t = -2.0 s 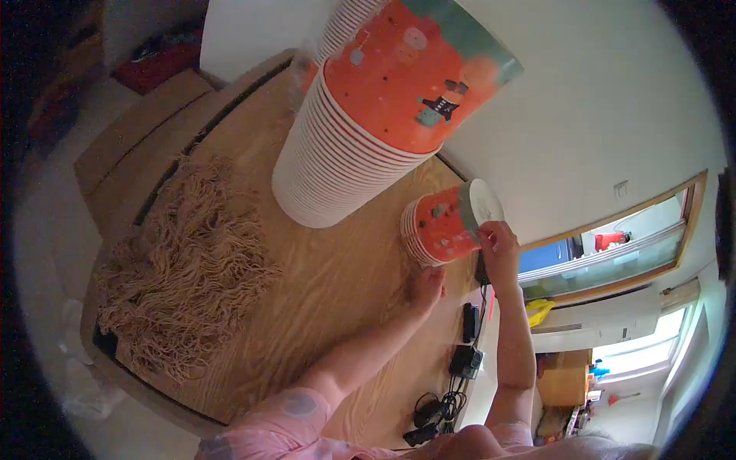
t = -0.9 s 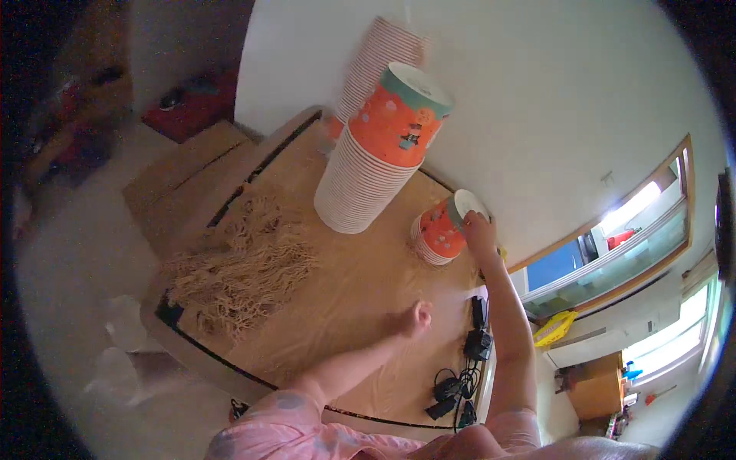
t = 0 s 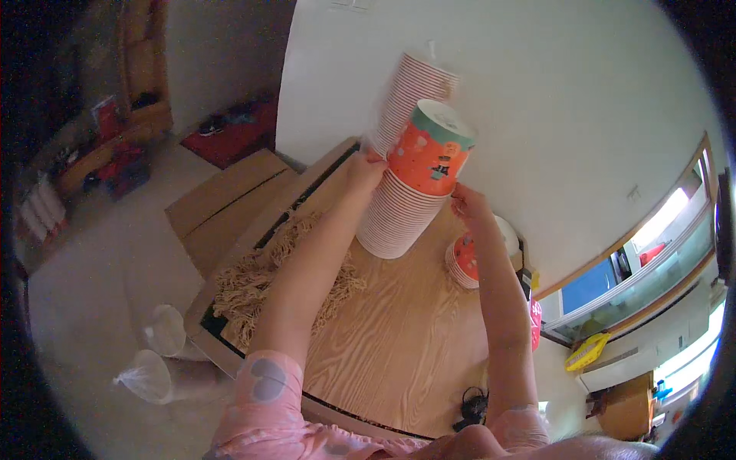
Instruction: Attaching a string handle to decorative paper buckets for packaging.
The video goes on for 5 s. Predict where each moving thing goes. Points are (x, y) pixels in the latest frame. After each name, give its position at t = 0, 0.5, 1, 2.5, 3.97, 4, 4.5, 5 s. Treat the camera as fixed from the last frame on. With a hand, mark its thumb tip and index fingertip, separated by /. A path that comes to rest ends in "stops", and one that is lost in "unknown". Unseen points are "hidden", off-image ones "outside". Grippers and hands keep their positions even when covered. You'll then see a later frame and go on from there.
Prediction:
orange Halloween paper bucket: (431, 149) (457, 121) (478, 227) (424, 395) (412, 373) (415, 375) (423, 388) (427, 391)
left hand: (382, 162)/(379, 163) (403, 133)/(404, 132) (428, 159)/(430, 153) (355, 373)/(360, 355) (372, 390)/(382, 388) (374, 394)/(385, 394) (377, 403)/(384, 405) (369, 399)/(378, 397)
right hand: (455, 184)/(454, 187) (475, 160)/(471, 162) (513, 223)/(505, 223) (446, 401)/(459, 395) (426, 394)/(446, 376) (419, 397)/(432, 377) (427, 418)/(422, 394) (436, 416)/(434, 399)

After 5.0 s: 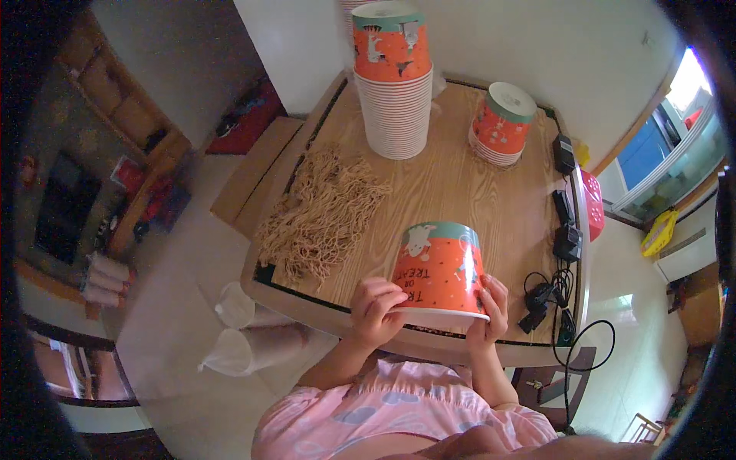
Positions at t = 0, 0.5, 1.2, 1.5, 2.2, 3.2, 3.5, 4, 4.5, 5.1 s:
orange Halloween paper bucket: (439, 271) (436, 271) (416, 254) (420, 254) (432, 263) (430, 259) (431, 258) (434, 269) (436, 268) (445, 255)
left hand: (402, 301)/(403, 295) (403, 301)/(405, 294) (400, 297)/(399, 295) (398, 295)/(393, 293) (389, 288)/(379, 281) (422, 300)/(426, 290) (423, 301)/(428, 290) (426, 300)/(430, 286) (429, 291)/(433, 277) (384, 233)/(385, 227)
right hand: (481, 310)/(476, 290) (470, 310)/(469, 291) (447, 295)/(452, 274) (451, 294)/(452, 281) (468, 290)/(482, 270) (453, 300)/(449, 281) (452, 299)/(450, 280) (444, 309)/(447, 286) (450, 298)/(466, 277) (486, 252)/(488, 238)

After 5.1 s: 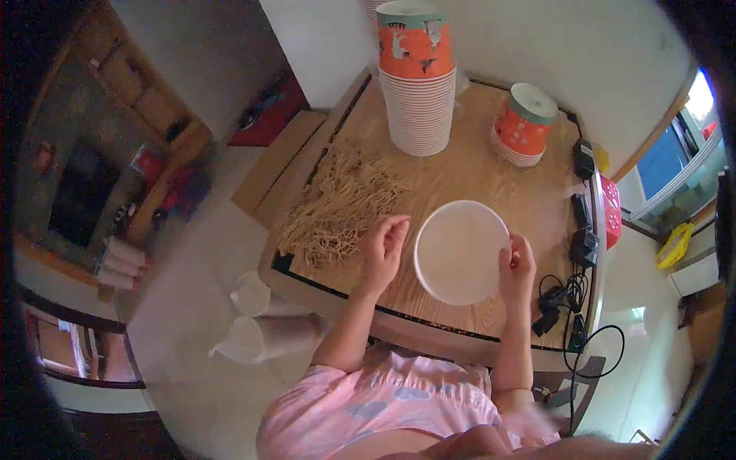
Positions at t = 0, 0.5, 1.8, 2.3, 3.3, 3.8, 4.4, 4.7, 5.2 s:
orange Halloween paper bucket: (463, 252) (470, 235) stops
piece of tan twine: hidden hidden (431, 311) (446, 294) (454, 298) (450, 302) stops
left hand: (405, 227)/(406, 221) (365, 224)/(362, 220) (420, 317)/(419, 315) (435, 311)/(438, 293) (448, 301)/(445, 299) (447, 301)/(442, 299) (447, 309)/(453, 297) (443, 305)/(443, 302) (446, 312)/(450, 298)
right hand: (504, 252)/(506, 238) (529, 233)/(532, 222) (457, 300)/(445, 310) (463, 299)/(456, 278) (467, 295)/(453, 275) (449, 309)/(451, 304) (455, 308)/(457, 307) (451, 310)/(454, 307) (458, 306)/(460, 306)

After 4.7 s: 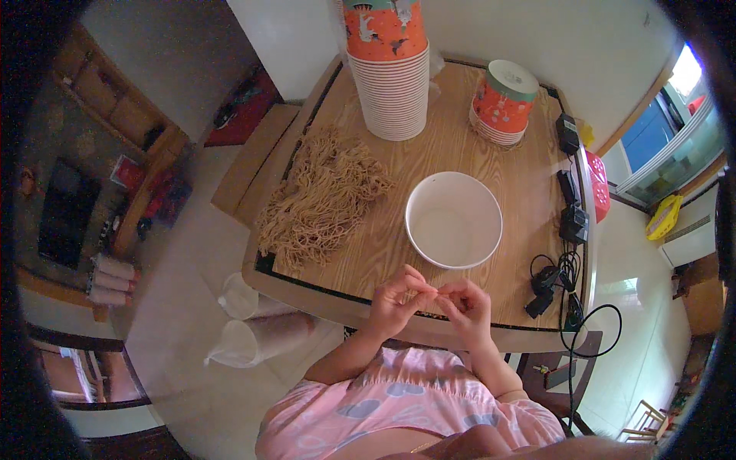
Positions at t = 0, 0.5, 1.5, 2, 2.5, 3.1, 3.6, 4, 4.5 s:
orange Halloween paper bucket: (454, 220) (454, 220) (454, 220) (452, 230) (455, 277) (458, 270) stops
piece of tan twine: (438, 293) (442, 295) (490, 288) (513, 288) (429, 249) (423, 251) (420, 246) stops
left hand: (431, 295)/(430, 292) (435, 303)/(438, 288) (421, 240)/(419, 235) (411, 213)/(413, 191) (406, 267)/(405, 236) (401, 273)/(411, 246) (402, 274)/(409, 244) (400, 255)/(409, 236) (404, 251)/(413, 235)
right hand: (440, 300)/(442, 296) (446, 295)/(449, 295) (500, 277)/(502, 276) (523, 253)/(530, 253) (430, 250)/(432, 247) (429, 251)/(430, 245) (427, 246)/(429, 240) stops

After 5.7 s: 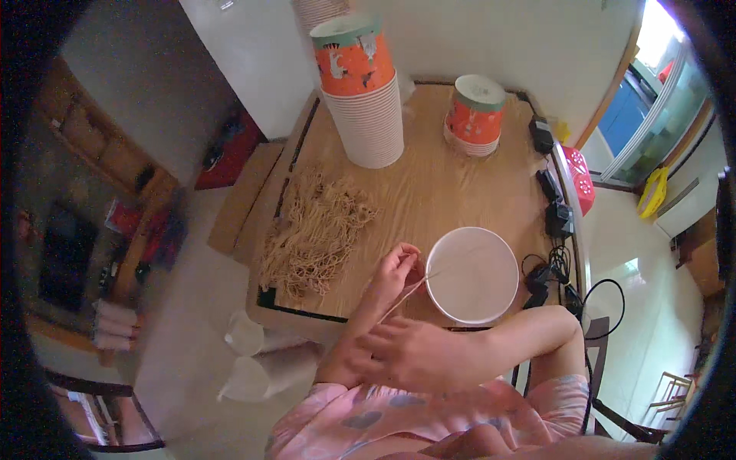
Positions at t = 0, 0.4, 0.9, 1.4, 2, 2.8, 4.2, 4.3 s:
orange Halloween paper bucket: (471, 275) (477, 278) (470, 264) (451, 281) (445, 266) (441, 281) stops
piece of tan twine: (409, 292) (432, 265) (444, 220) (444, 230) (433, 212) (448, 209) stops
left hand: (413, 254)/(417, 254) (427, 253)/(433, 254) (435, 217)/(437, 215) (441, 217)/(444, 219) (430, 215)/(429, 213) (444, 218)/(440, 215) stops
right hand: (387, 372)/(367, 358) (448, 267)/(438, 248) (456, 213)/(454, 205) (448, 229)/(446, 233) (437, 210)/(438, 208) (461, 186)/(464, 191) (455, 199)/(458, 209) (455, 199)/(458, 208)

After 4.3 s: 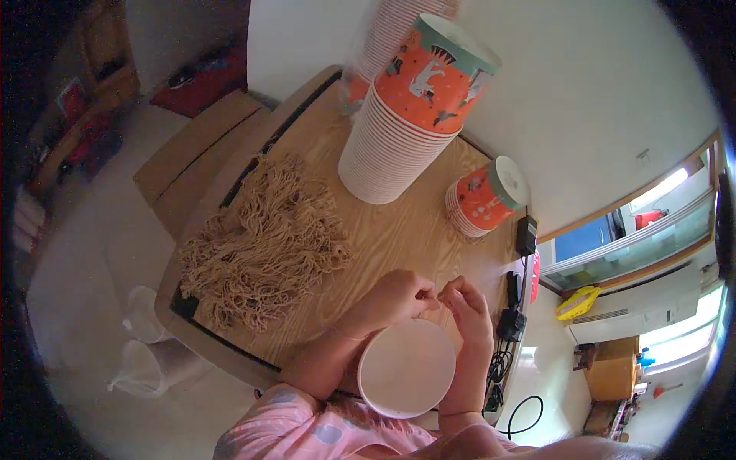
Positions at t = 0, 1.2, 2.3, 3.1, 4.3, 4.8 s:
orange Halloween paper bucket: (406, 368) (400, 397) (392, 395) (395, 399) (397, 405) (398, 405)
piece of tan twine: (438, 301) (412, 345) (404, 338) (405, 340) (409, 348) (408, 347)
left hand: (433, 308)/(428, 299) (393, 360)/(389, 354) (391, 335)/(402, 338) (404, 346)/(407, 342) (404, 336)/(404, 339) (399, 335)/(400, 337)
right hand: (450, 290)/(447, 299) (424, 326)/(423, 337) (410, 322)/(406, 329) (408, 324)/(404, 329) (420, 345)/(422, 341) (421, 360)/(417, 351)

